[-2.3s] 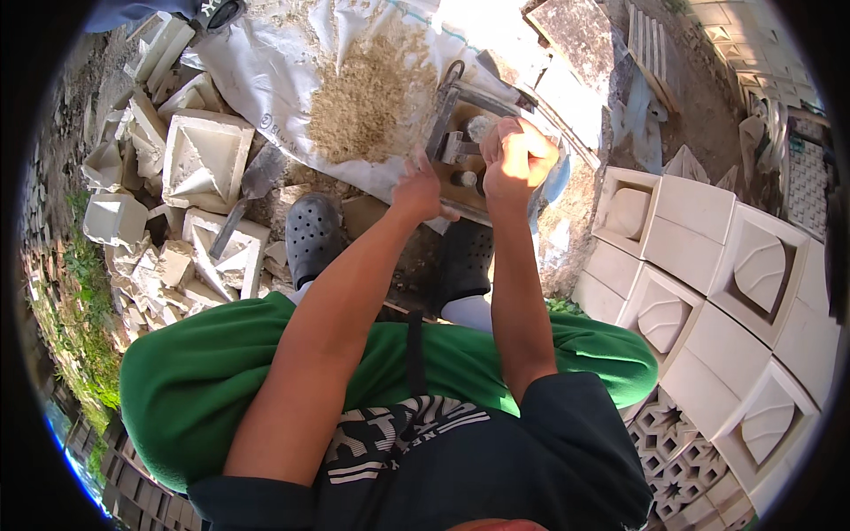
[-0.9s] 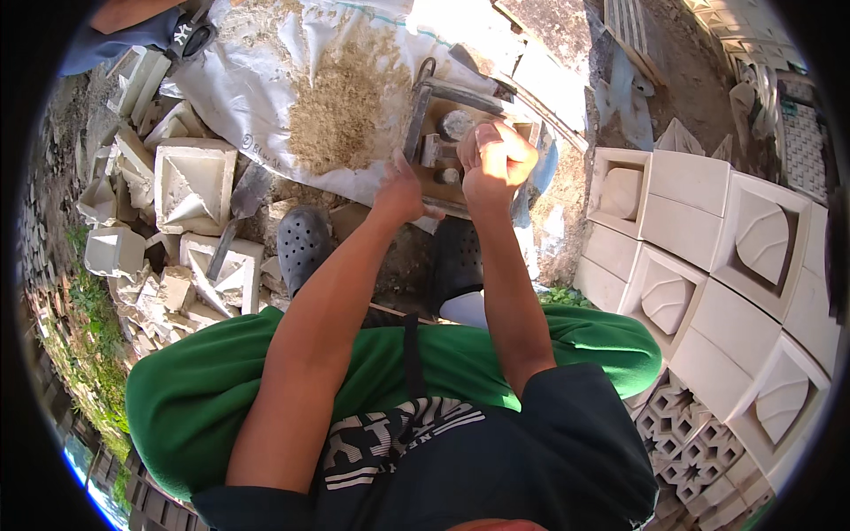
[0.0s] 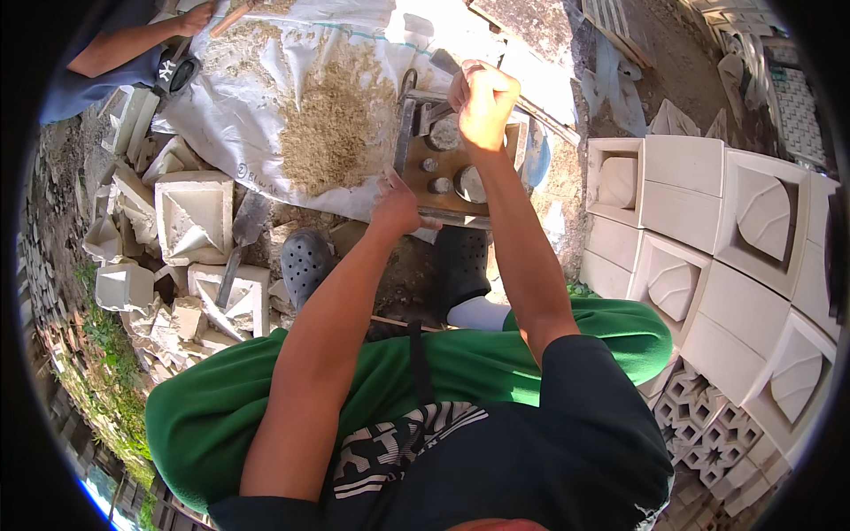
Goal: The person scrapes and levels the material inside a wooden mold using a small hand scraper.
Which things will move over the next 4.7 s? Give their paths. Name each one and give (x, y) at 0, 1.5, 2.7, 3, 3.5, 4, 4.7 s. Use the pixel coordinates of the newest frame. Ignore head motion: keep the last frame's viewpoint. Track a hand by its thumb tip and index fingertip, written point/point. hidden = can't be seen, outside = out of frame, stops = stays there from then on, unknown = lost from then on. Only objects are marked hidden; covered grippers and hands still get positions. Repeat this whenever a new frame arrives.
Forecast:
T-shaped metal hand scraper (tamper): (442, 108) (455, 113) (492, 108) (459, 111) (448, 105) (456, 104) (449, 106)
right hand: (477, 70)/(471, 100) (510, 79)/(500, 113) (582, 70)/(569, 111) (504, 74)/(501, 103) (478, 65)/(473, 84) (489, 70)/(477, 79) (486, 65)/(482, 88)

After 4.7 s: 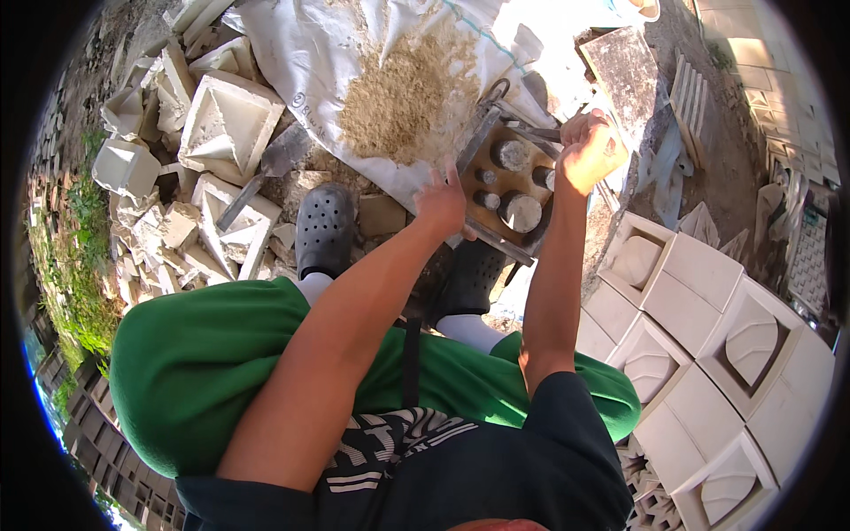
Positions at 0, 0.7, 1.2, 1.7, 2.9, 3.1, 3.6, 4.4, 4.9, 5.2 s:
T-shaped metal hand scraper (tamper): (542, 133) (530, 123) (527, 123) (535, 132) (540, 126) (539, 123) (540, 128) (540, 130) (540, 133) (542, 138)
right hand: (592, 113)/(579, 131) (573, 85)/(564, 105) (561, 83)/(556, 107) (585, 110)/(570, 124) (566, 96)/(571, 120) (566, 101)/(571, 125) (564, 105)/(571, 129) (586, 97)/(591, 123) (583, 100)/(580, 117) (589, 105)/(585, 123)

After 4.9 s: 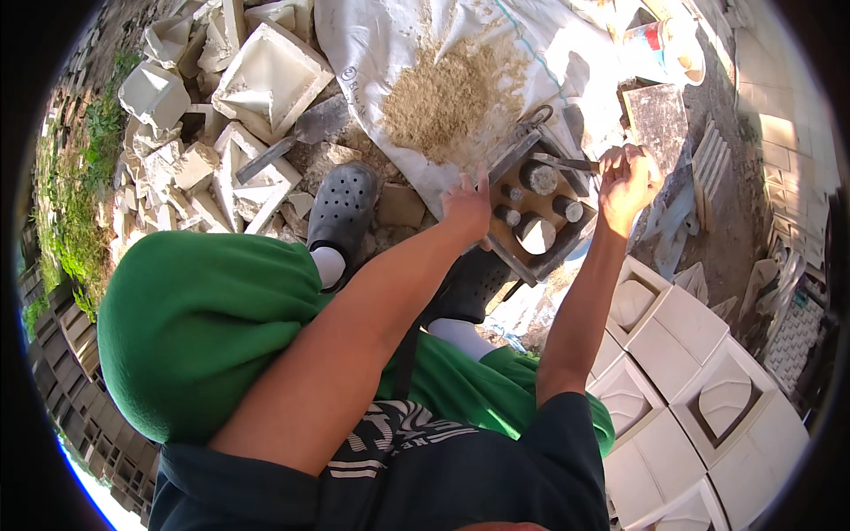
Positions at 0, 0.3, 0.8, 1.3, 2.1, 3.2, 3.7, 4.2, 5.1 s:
T-shaped metal hand scraper (tamper): (576, 163) (577, 168) (577, 169) (574, 162) (604, 198) (608, 204) (611, 202) (608, 210) (600, 196)
right hand: (622, 144)/(616, 158) (626, 149)/(619, 164) (631, 163)/(619, 178) (613, 154)/(606, 168) (651, 200)/(638, 215) (648, 200)/(638, 218) (646, 185)/(638, 204) (649, 198)/(639, 204) (640, 183)/(628, 194)

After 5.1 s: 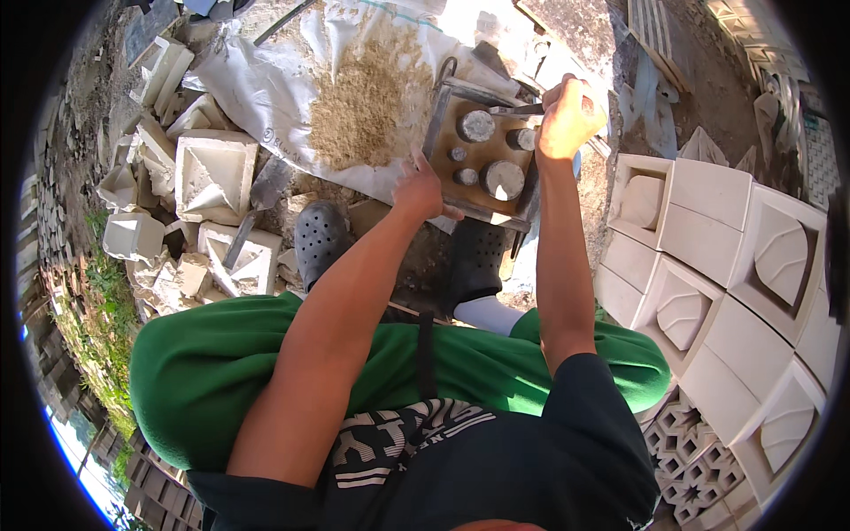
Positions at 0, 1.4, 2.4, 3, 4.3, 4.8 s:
T-shaped metal hand scraper (tamper): (525, 109) (513, 116) (518, 120) (528, 134) (521, 149) (532, 155)
right hand: (558, 72)/(551, 90) (559, 85)/(547, 97) (567, 87)/(554, 106) (573, 90)/(567, 123) (584, 123)/(580, 153) (595, 129)/(589, 162)

